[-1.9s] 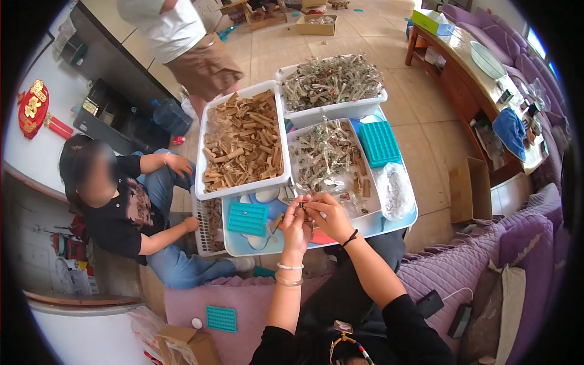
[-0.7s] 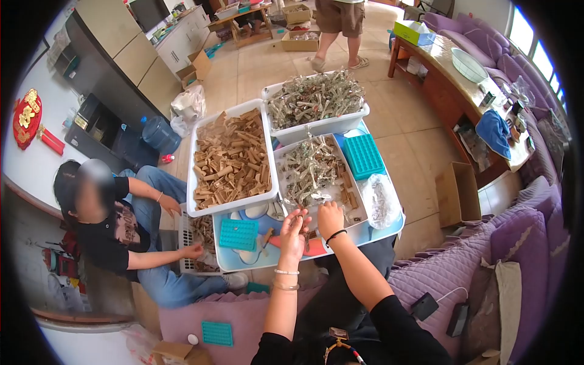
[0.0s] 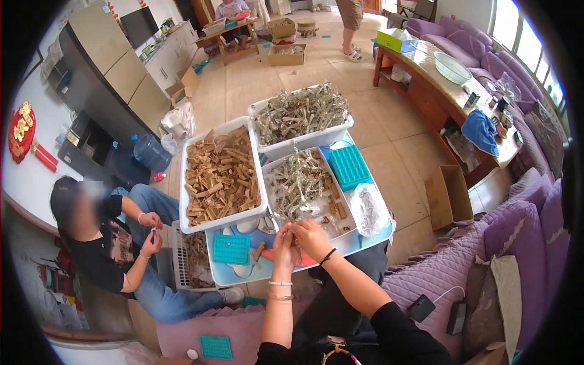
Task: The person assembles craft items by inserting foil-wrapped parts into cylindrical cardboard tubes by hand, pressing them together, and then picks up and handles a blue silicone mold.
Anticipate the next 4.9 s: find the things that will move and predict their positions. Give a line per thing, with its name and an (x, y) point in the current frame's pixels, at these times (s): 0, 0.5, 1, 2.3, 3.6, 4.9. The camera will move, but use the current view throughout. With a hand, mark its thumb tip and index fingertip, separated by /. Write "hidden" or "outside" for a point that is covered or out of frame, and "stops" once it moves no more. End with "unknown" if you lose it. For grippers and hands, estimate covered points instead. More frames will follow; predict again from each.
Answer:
right hand: (296, 233)/(295, 228) (295, 236)/(293, 231) (298, 234)/(296, 230) (321, 225)/(323, 224) (295, 235)/(292, 228) (295, 235)/(295, 229)

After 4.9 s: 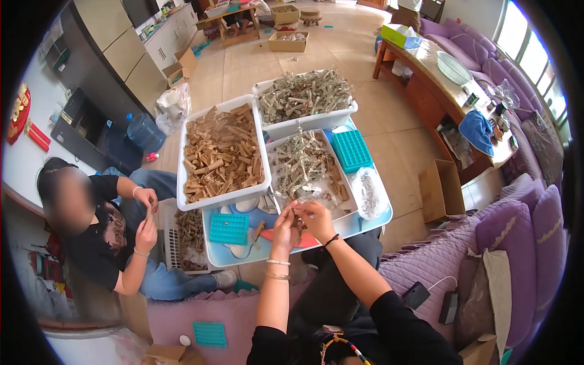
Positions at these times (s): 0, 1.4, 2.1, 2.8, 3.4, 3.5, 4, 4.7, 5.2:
brown cardboard tube: (297, 222) (300, 217) (303, 221) (297, 217) (300, 214) (297, 214) (291, 223) (286, 232) (257, 235)
left hand: (291, 211)/(296, 202) (296, 211)/(298, 202) (300, 211)/(303, 203) (287, 206)/(287, 199) (291, 204)/(290, 198) (287, 206)/(286, 197) (286, 215)/(284, 203) (278, 223)/(283, 215) (247, 231)/(251, 223)
right hand: (298, 213)/(298, 207) (301, 212)/(301, 208) (303, 212)/(308, 207) (302, 220)/(302, 219) (304, 219)/(304, 216) (303, 220)/(302, 218) (300, 230)/(301, 224) (364, 192)/(362, 188) (289, 218)/(291, 209)

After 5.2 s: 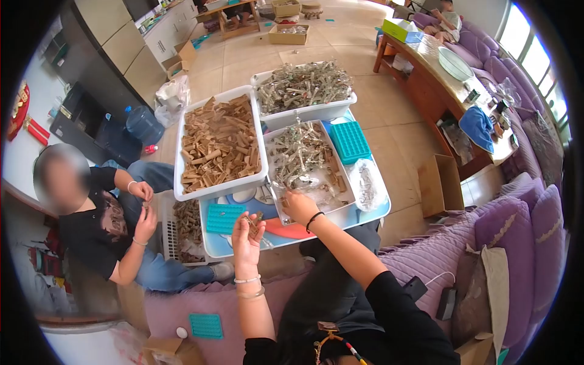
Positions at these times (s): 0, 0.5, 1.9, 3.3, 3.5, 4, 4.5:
brown cardboard tube: (253, 225) (277, 220) (295, 202) (280, 240) (281, 237) (268, 215) (280, 222)
silver foil-wrapped part: hidden hidden hidden hidden hidden (277, 244) (294, 233)
left hand: (242, 221)/(247, 213) (264, 211)/(267, 201) (294, 205)/(288, 192) (280, 245)/(282, 236) (279, 242)/(281, 234) (263, 218)/(268, 206) (268, 215)/(270, 206)
right hand: (285, 209)/(288, 200) (300, 199)/(299, 185) (300, 199)/(296, 191) (284, 244)/(292, 240) (283, 243)/(290, 238) (315, 209)/(317, 206) (299, 209)/(302, 208)

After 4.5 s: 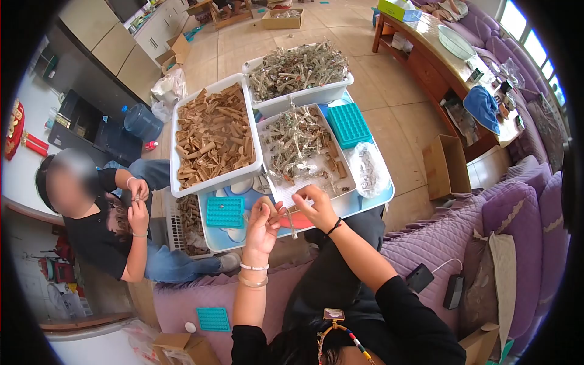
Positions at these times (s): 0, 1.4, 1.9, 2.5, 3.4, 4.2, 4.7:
brown cardboard tube: (276, 214) (271, 208) (291, 194) (302, 200) (355, 163) (362, 167) (363, 170)
silver foil-wrapped part: (291, 224) (285, 220) (298, 220) (305, 234) (360, 196) stops
left hand: (264, 207)/(265, 197) (261, 205)/(263, 198) (287, 201)/(287, 182) (303, 206)/(296, 187) (358, 168)/(347, 155) (364, 177)/(356, 158) (360, 178)/(356, 160)
right hand: (295, 199)/(299, 198) (322, 184)/(326, 181) (362, 168)/(360, 160) (363, 168)/(365, 165) (375, 164)/(368, 155) (375, 166)/(371, 157) (376, 172)/(369, 160)

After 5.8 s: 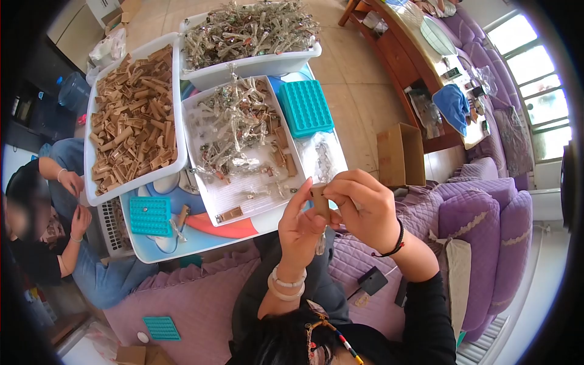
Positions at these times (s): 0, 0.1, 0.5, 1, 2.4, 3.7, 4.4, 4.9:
brown cardboard tube: (320, 202) (318, 202) (316, 208) (309, 209) (220, 237) hidden (211, 303) hidden
silver foil-wrapped part: (320, 244) (320, 243) (318, 245) (316, 250) (233, 275) hidden (224, 326) (207, 275)
left hand: (321, 220)/(307, 180) (318, 220)/(304, 181) (313, 225)/(302, 183) (304, 225)/(293, 182) (214, 246)/(208, 220) unknown
right hand: (339, 195)/(334, 191) (334, 194)/(330, 189) (325, 204)/(320, 198) (320, 206)/(316, 198) (223, 230)/(220, 227) unknown

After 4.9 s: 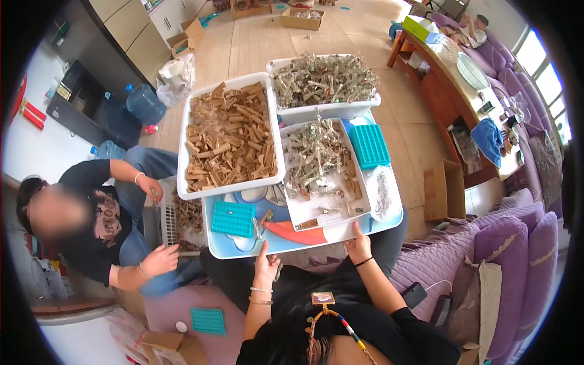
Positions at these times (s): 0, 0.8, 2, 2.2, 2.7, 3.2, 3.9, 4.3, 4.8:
brown cardboard tube: hidden hidden (314, 207) (319, 209) (309, 213) (251, 220) (281, 218) (296, 220) (304, 216)
silver foil-wrapped part: (277, 272) hidden hidden hidden hidden (246, 252) (281, 247) (304, 253) hidden
left hand: (266, 243)/(268, 248) (257, 251)/(260, 257) (310, 209)/(306, 198) (317, 209)/(313, 197) (309, 213)/(304, 201) (235, 218)/(246, 202) (270, 214)/(278, 200) (287, 215)/(293, 202) (299, 214)/(297, 203)
right hand: (356, 224)/(353, 221) (352, 238)/(344, 238) (315, 216)/(309, 212) (320, 219)/(316, 216) (312, 222)/(306, 220) (346, 197)/(318, 200) (365, 201)/(345, 203) (352, 203)/(338, 207) (308, 229)/(313, 216)

